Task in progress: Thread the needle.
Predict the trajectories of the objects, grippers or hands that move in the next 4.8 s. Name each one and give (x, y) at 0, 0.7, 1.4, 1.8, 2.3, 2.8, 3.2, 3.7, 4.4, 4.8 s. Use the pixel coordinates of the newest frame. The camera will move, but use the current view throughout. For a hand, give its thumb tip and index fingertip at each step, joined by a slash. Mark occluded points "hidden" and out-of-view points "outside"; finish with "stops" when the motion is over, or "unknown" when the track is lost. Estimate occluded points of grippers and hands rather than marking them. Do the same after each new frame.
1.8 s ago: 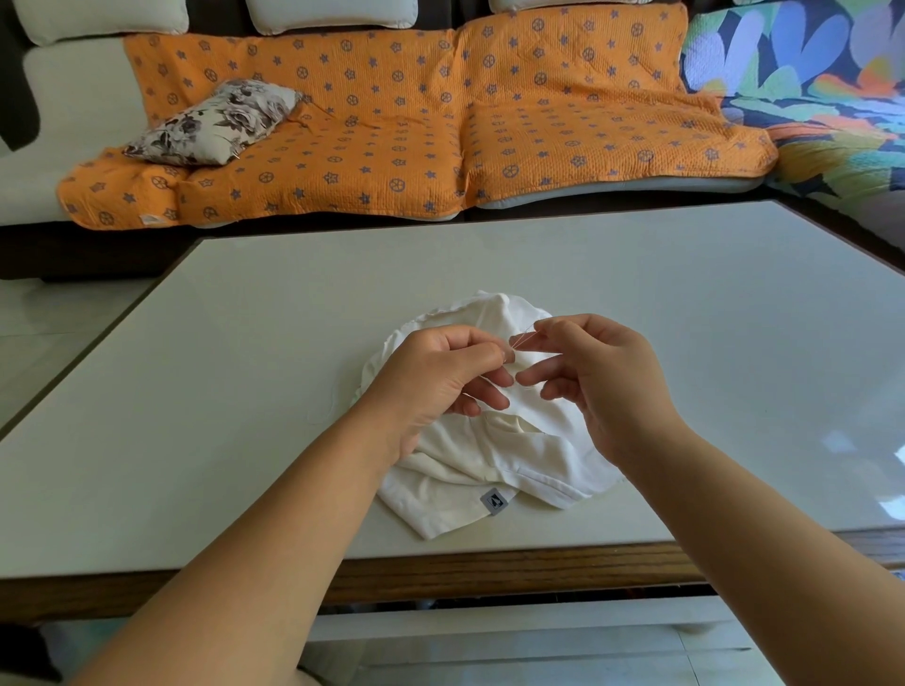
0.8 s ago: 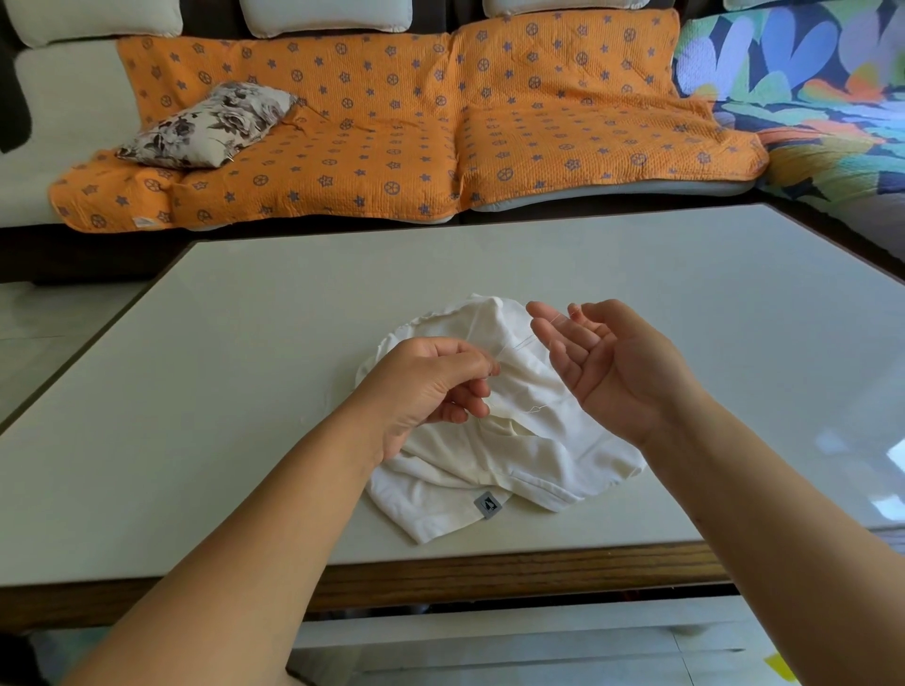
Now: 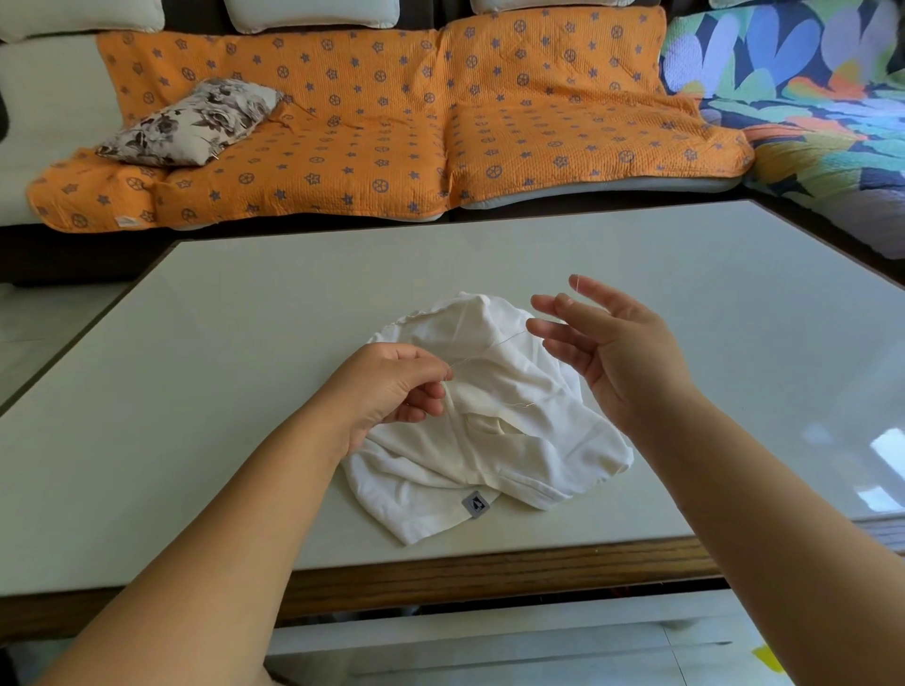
white sewing thread: (509, 339) (524, 331) (565, 289) (557, 303) (506, 344) (505, 335) (505, 336) (519, 333) stops
left hand: (447, 376)/(450, 380) (446, 378)/(449, 385) (518, 335)/(518, 297) (530, 346)/(545, 349) (496, 324)/(520, 323) (497, 326)/(519, 323) (498, 332)/(521, 329) (491, 344)/(510, 346) (470, 358)/(482, 364) (454, 368)/(468, 378)
right hand: (558, 299)/(569, 276) (563, 291)/(586, 250) (543, 307)/(563, 257) (551, 295)/(557, 261) (586, 307)/(556, 335) (494, 377)/(502, 348) (496, 356)/(504, 356) (558, 301)/(553, 315) (593, 282)/(584, 289) (591, 287)/(584, 293)

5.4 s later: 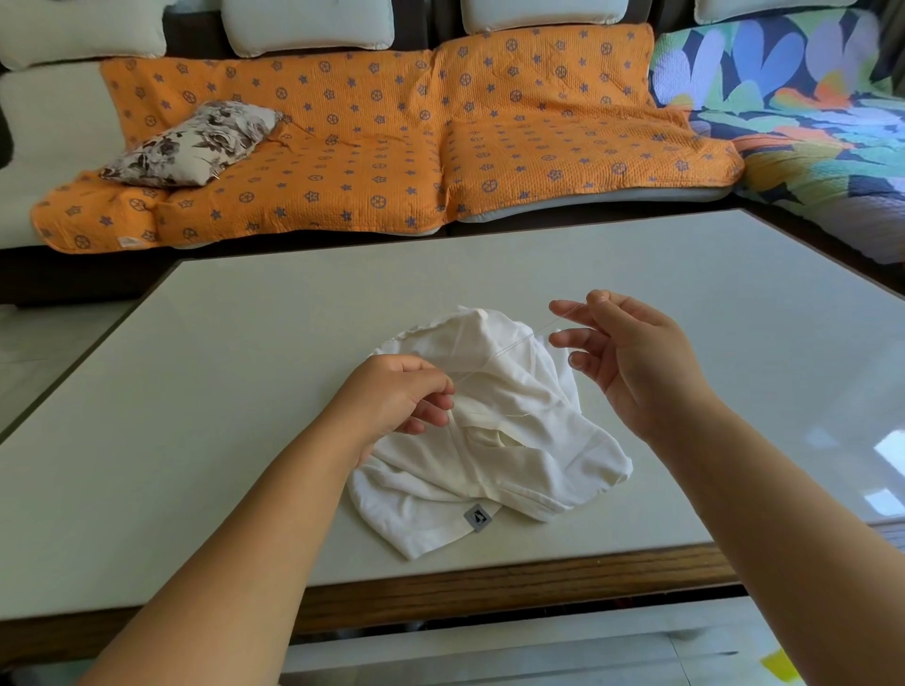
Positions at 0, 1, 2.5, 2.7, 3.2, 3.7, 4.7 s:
left hand: (441, 386)/(452, 394) (524, 352)/(536, 345) (511, 345)/(523, 358) (512, 343)/(528, 349) (513, 344)/(533, 348) (516, 345)/(532, 347) (520, 355)/(537, 360)
right hand: (591, 296)/(582, 302) (528, 330)/(523, 342) (539, 339)/(523, 345) (544, 333)/(529, 340) (543, 347)/(520, 331) (551, 328)/(531, 334) (545, 332)/(536, 346)

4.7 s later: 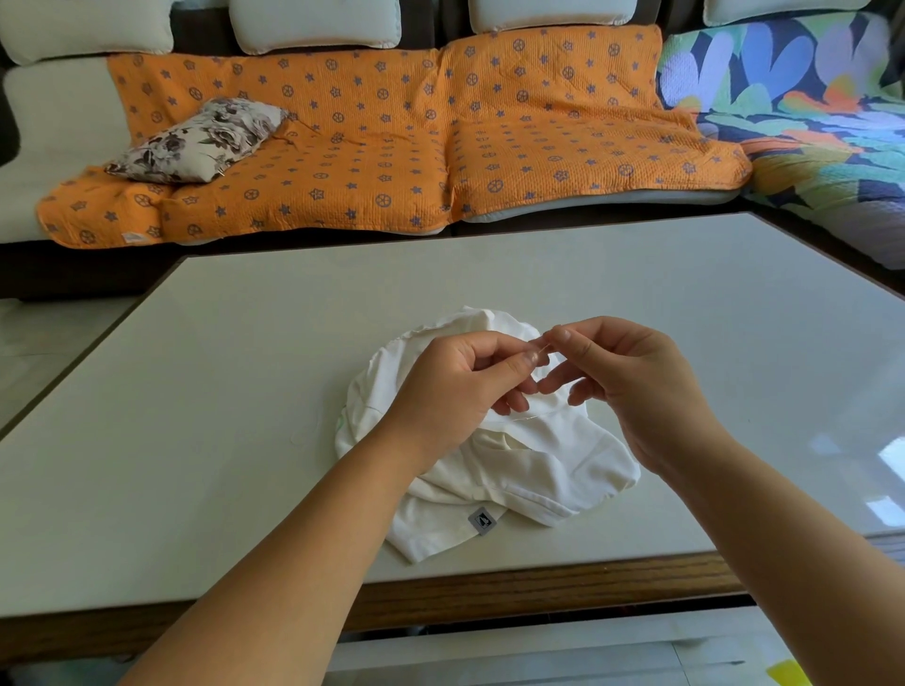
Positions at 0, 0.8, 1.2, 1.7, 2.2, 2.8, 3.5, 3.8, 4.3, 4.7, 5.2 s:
thin metal sewing needle: (542, 345) (532, 354) (525, 349) (523, 355) (524, 363) (526, 373) (524, 353) stops
white sewing thread: (539, 352) (532, 358) (523, 353) (521, 358) (524, 368) (526, 381) (526, 361) stops
left hand: (529, 356)/(546, 362) (517, 360)/(540, 341) (516, 351)/(532, 354) (517, 356)/(531, 361) (514, 362)/(526, 377) (524, 376)/(524, 390) (512, 356)/(523, 358) stops
right hand: (554, 333)/(545, 348) (539, 353)/(546, 371) (562, 334)/(526, 327) (531, 358)/(529, 367) (531, 373)/(543, 375) (539, 379)/(549, 384) (556, 348)/(558, 335) (540, 363)/(536, 359) (530, 355)/(536, 348) (534, 355)/(535, 367) (543, 358)/(542, 348)

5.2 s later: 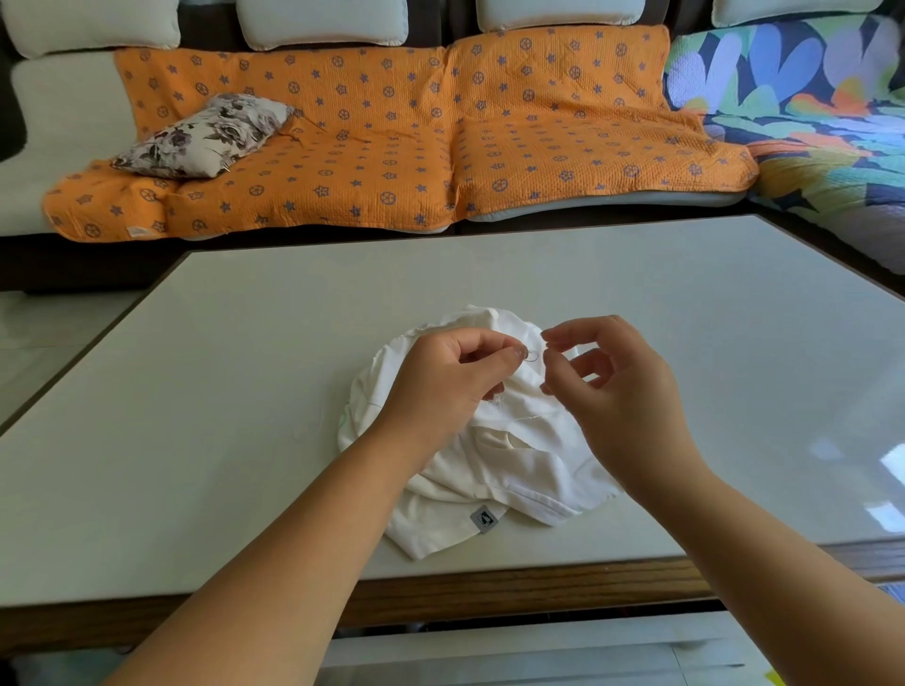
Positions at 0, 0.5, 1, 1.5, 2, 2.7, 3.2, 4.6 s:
left hand: (517, 348)/(529, 350) (519, 352)/(530, 356) (515, 365)/(536, 363) (526, 357)/(534, 360) (523, 350)/(537, 353) (535, 367)/(539, 359) (537, 359)/(542, 360) (530, 356)/(538, 365)

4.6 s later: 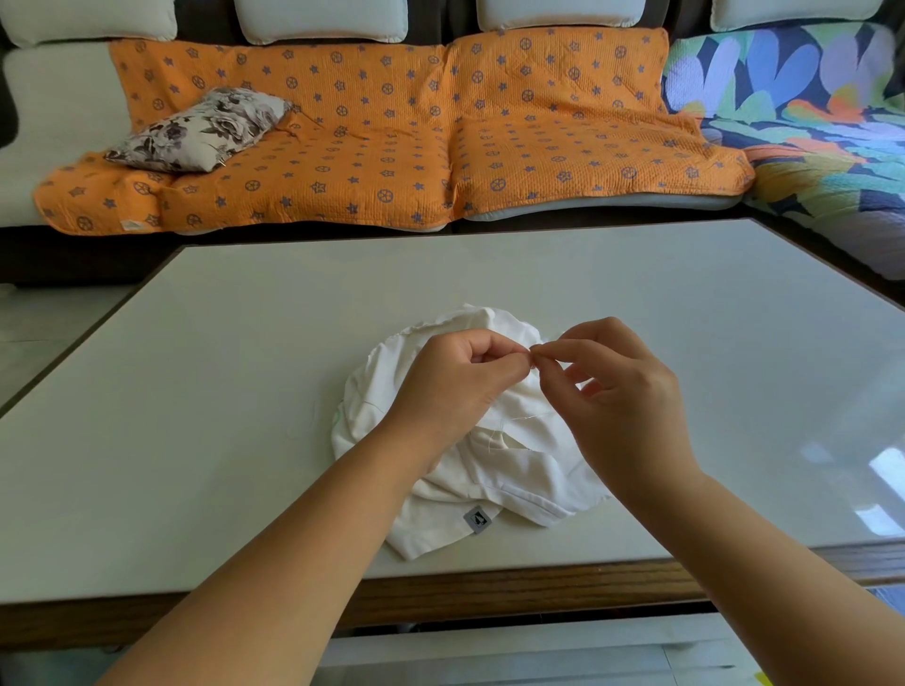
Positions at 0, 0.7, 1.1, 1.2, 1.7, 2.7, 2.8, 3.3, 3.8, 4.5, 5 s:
thin metal sewing needle: (532, 352) (537, 359) (537, 371) (542, 367) (535, 359) (541, 366) (540, 363) (531, 362) (533, 371) (531, 374) (533, 359)
white sewing thread: (532, 361) (537, 364) (535, 375) (544, 369) (532, 364) (541, 372) (540, 369) (529, 366) (533, 376) (531, 380) (539, 365)
left hand: (526, 356)/(534, 365) (531, 362)/(538, 365) (534, 372)/(546, 383) (531, 365)/(545, 378) (521, 362)/(534, 375) (541, 370)/(548, 363) (541, 366)/(545, 364) (524, 362)/(536, 367) (527, 366)/(535, 380) (527, 374)/(531, 369) (518, 353)/(527, 358)
right hand: (546, 360)/(538, 357) (542, 372)/(524, 348) (548, 369)/(539, 379) (556, 361)/(549, 375) (578, 358)/(548, 342) (545, 369)/(549, 383) (549, 365)/(548, 375) (537, 365)/(530, 374) (540, 378)/(551, 383) (544, 389)/(552, 397) (571, 353)/(574, 347)

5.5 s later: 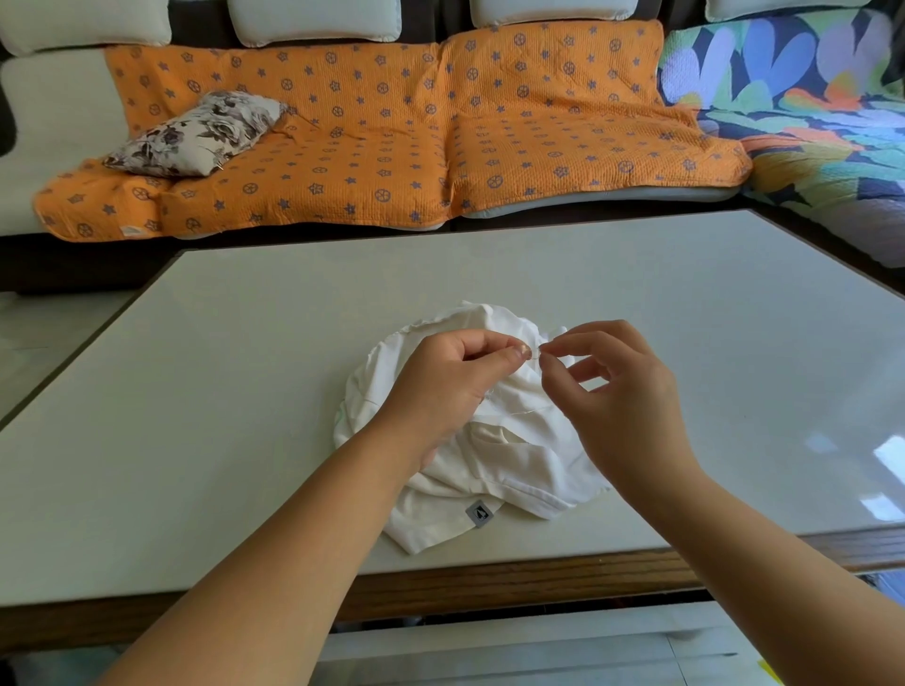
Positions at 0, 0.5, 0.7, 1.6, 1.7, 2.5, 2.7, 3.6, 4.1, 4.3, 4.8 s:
thin metal sewing needle: (533, 351) (539, 353) (541, 353) (539, 357) (536, 360) (543, 356) (542, 355) (549, 360) hidden hidden hidden
white sewing thread: (536, 356) (539, 358) (541, 359) (539, 363) (536, 366) (543, 361) (544, 361) (552, 362) (572, 342) (578, 337) (599, 407)
left hand: (521, 348)/(529, 353) (528, 353)/(536, 358) (523, 359)/(541, 359) (530, 360)/(534, 365) (526, 364)/(534, 372) (533, 352)/(537, 356) (533, 351)/(536, 353) (544, 365)/(544, 365) (503, 353)/(519, 363) (486, 346)/(503, 356) (490, 353)/(504, 368)
right hand: (542, 360)/(542, 358) (543, 361)/(543, 361) (545, 361)/(544, 361) (544, 366)/(546, 367) (542, 368)/(545, 370) (552, 360)/(551, 362) (556, 356)/(548, 348) (557, 362)/(554, 366) (637, 330)/(632, 314) (698, 318)/(675, 311) (613, 317)/(614, 294)

